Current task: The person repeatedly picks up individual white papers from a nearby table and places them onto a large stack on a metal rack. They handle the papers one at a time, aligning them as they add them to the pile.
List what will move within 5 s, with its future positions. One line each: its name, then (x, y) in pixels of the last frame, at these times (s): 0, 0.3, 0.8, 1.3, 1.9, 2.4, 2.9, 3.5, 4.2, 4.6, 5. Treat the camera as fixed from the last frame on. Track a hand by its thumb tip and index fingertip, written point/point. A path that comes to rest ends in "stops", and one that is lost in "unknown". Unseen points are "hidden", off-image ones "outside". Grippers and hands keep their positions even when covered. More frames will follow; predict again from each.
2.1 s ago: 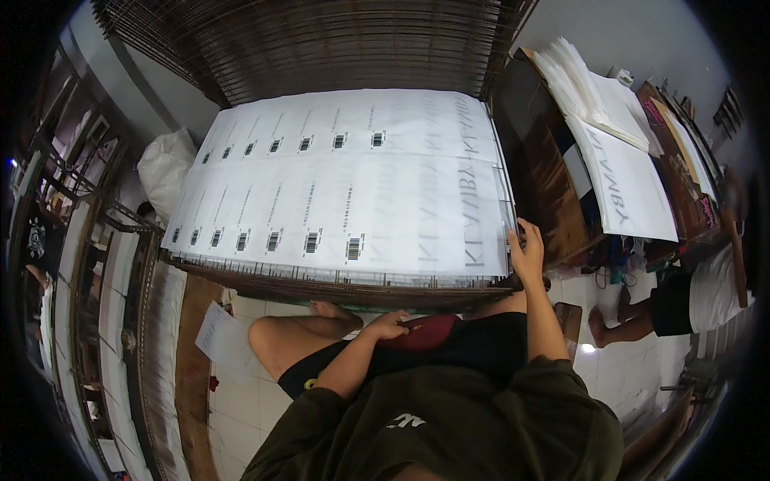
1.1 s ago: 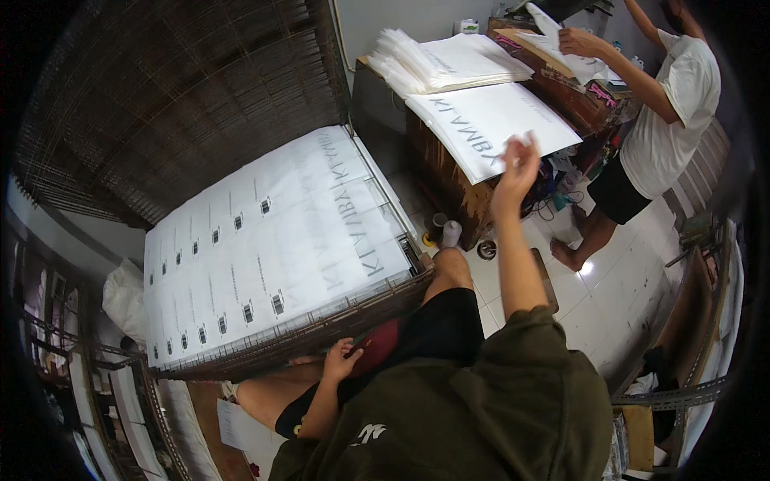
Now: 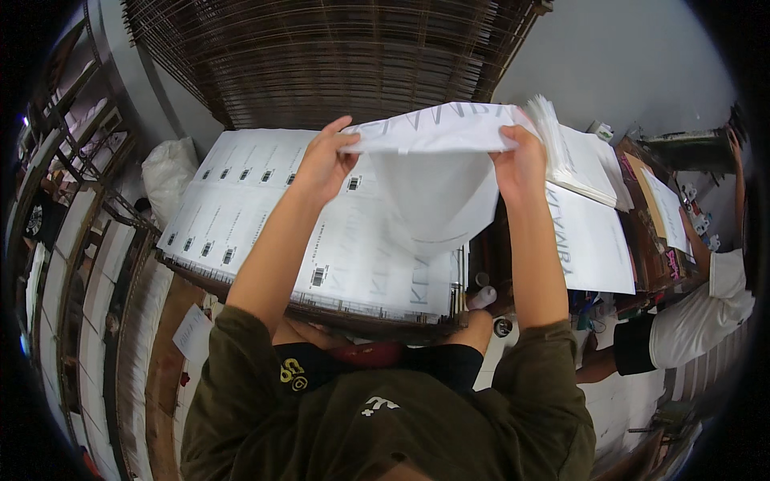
white KLAMBY printed sheet: (433, 168) (428, 138) (430, 188) (424, 189) (427, 152) stops
white KLAMBY printed sheet: (665, 210) (665, 210) (665, 210) (665, 210) (665, 210) (665, 210) (665, 210) (665, 210) (612, 223) (480, 190) (438, 139)
left hand: (353, 132)/(351, 120) (376, 97)/(370, 85) (380, 224)/(376, 209) (376, 226)/(373, 217) (387, 272)/(383, 251) (357, 354)/(351, 350) (353, 352)/(344, 347) (359, 352)/(352, 346) (410, 349)/(414, 335) (391, 128)/(407, 139) (375, 146)/(368, 116)
right hand: (506, 128)/(508, 107) (496, 112)/(502, 91) (469, 239)/(474, 227) (465, 233)/(472, 226) (465, 246)/(479, 239) (464, 269)/(476, 258) (454, 274)/(463, 261) (600, 252)/(608, 251) (632, 236)/(629, 235) (546, 152)/(540, 137) (524, 156)/(525, 144)

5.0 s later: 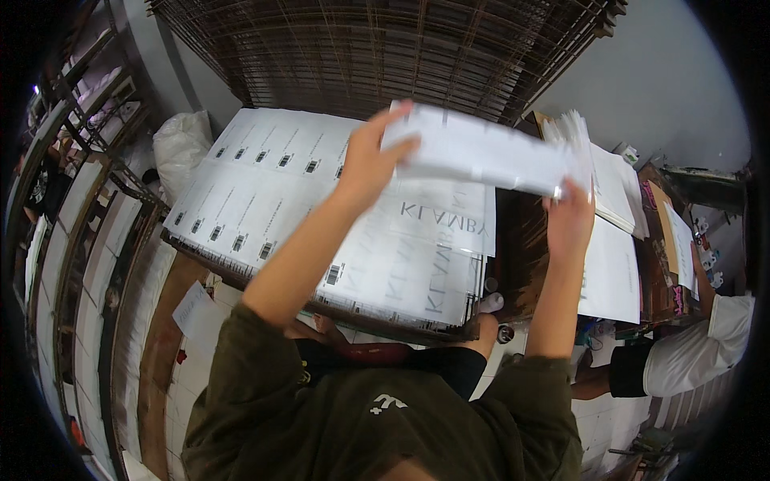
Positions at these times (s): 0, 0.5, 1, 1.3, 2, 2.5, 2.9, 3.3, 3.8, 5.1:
white KLAMBY printed sheet: (481, 150) (447, 224) stops
wire grid rack shelf: (385, 54) (385, 54) (385, 54) (385, 54) (382, 31) (339, 209) stops
left hand: (417, 150)/(410, 115) (394, 266)/(391, 248) (390, 263)/(388, 248) (390, 246)/(380, 221) (426, 19)/outside (366, 328)/(346, 311) (332, 379)/(352, 357) (194, 465)/(230, 470) (379, 315)/(388, 295) (307, 379)/(288, 393)
right hand: (567, 183)/(568, 169) (484, 284)/(494, 275) (482, 282)/(491, 273) (490, 282)/(509, 277) (511, 327)/(519, 323) (527, 313)/(532, 309) (479, 303)/(494, 291) (474, 305)/(488, 293) (471, 303)/(484, 292) (481, 301)/(491, 291)

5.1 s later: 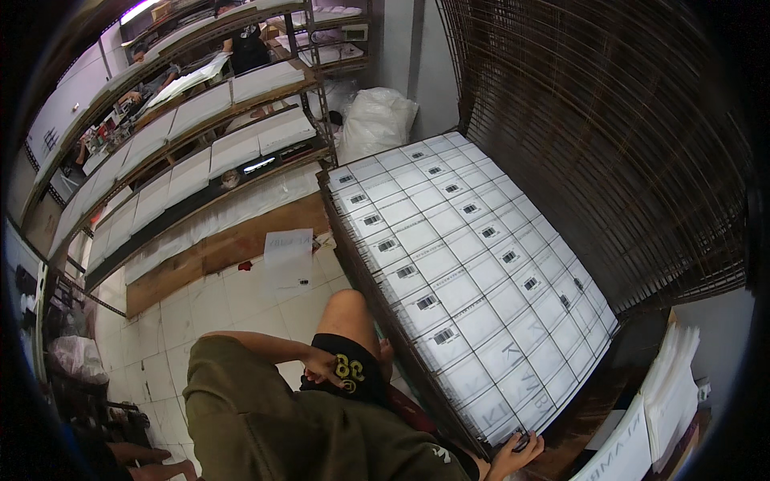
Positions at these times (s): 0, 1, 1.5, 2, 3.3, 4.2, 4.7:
white KLAMBY printed sheet: hidden hidden hidden (644, 444) (410, 128) (454, 166) (454, 169)
left hand: (343, 388)/(315, 382) (318, 366)/(309, 363) (324, 368)/(312, 366) (342, 391)/(313, 385) (372, 301)/(357, 295) unknown
right hand: (520, 436)/(533, 434) (521, 436)/(536, 433) (645, 478)/outside (663, 430)/(658, 439) (490, 164)/(491, 148) (496, 205)/(507, 200) (494, 202)/(511, 198)

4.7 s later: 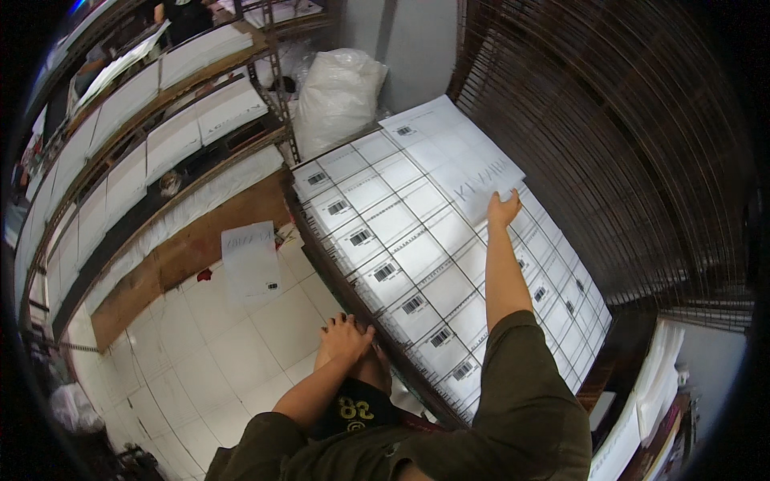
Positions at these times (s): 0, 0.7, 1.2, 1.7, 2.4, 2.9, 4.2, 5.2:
white KLAMBY printed sheet: (452, 156) (425, 115) stops
white KLAMBY printed sheet: hidden (662, 467) (662, 467) (662, 467) (662, 467) (662, 467) (592, 342) (475, 179)
left hand: (369, 329)/(351, 319) (348, 327)/(333, 312) (345, 318)/(330, 300) (343, 314)/(328, 300) (346, 317)/(330, 301) (345, 317)/(329, 300) (358, 327)/(340, 316) (366, 326)/(347, 319)
right hand: (496, 195)/(514, 190) (574, 388)/(584, 382) (549, 430)/(563, 425) (534, 421)/(553, 415) (537, 427)/(554, 421) (650, 446)/(632, 459) (649, 283)/(635, 243) (517, 226)/(532, 213)

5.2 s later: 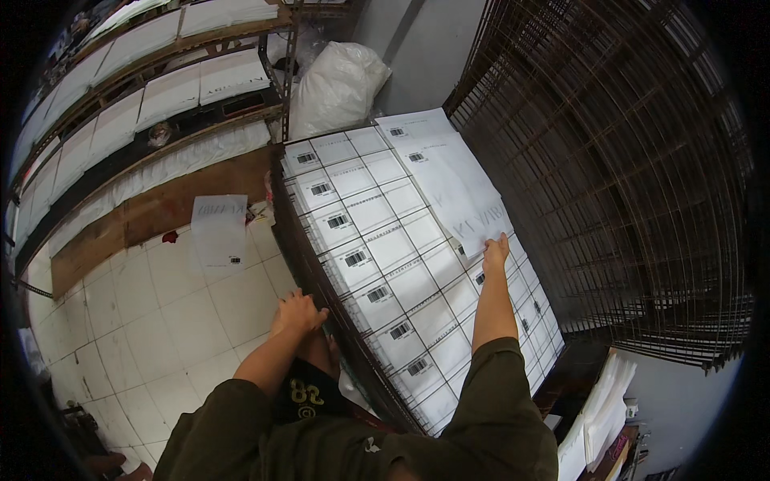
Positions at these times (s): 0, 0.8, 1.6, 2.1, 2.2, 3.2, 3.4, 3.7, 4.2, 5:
left hand: (326, 311)/(308, 302) (321, 309)/(305, 300) (302, 298)/(293, 286) (305, 293)/(295, 282) (303, 292)/(291, 282) (306, 292)/(296, 283) (309, 293)/(299, 284) (300, 296)/(290, 287) stops
right hand: (486, 241)/(502, 232) (498, 318)/(511, 311) (481, 428)/(501, 425) (481, 428)/(498, 424) (481, 427)/(498, 424) (481, 429)/(497, 426) (482, 429)/(497, 427) (479, 430)/(495, 428) (484, 440)/(498, 437) (597, 469)/outside

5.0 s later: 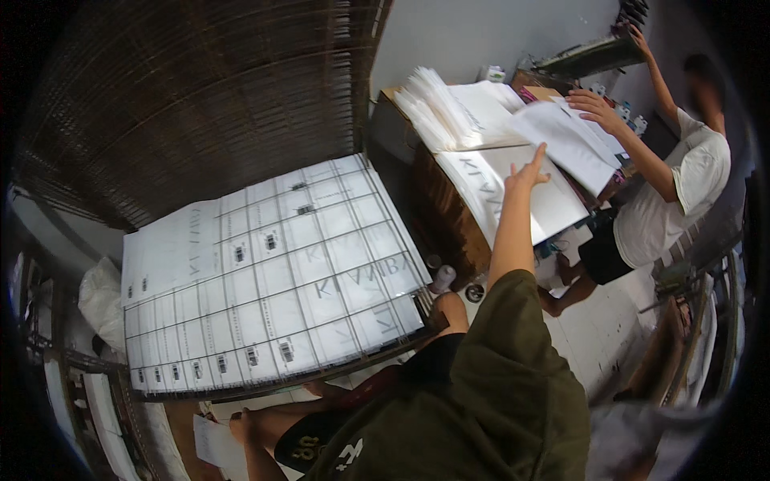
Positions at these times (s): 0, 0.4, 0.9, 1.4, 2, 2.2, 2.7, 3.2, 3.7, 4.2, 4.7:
white KLAMBY printed sheet: (568, 142) (517, 164) (222, 224) (172, 240) (201, 241) (205, 238) (203, 240) stops
left hand: (246, 410)/(242, 412) (251, 406)/(245, 412) (254, 402)/(246, 409) (254, 401)/(249, 410) (253, 399)/(250, 407) (254, 398)/(251, 406) (254, 396)/(250, 405) (251, 396)/(248, 404) (251, 404)/(249, 410) stops
right hand: (538, 143)/(547, 174) (496, 136)/(528, 137) (219, 164)/(178, 157) (220, 158)/(201, 137) (253, 217)/(254, 197) (255, 213)/(255, 193) (254, 213)/(253, 190) (253, 217)/(253, 191) (392, 252)/(392, 237) (417, 267)/(422, 252) (527, 149)/(539, 174)

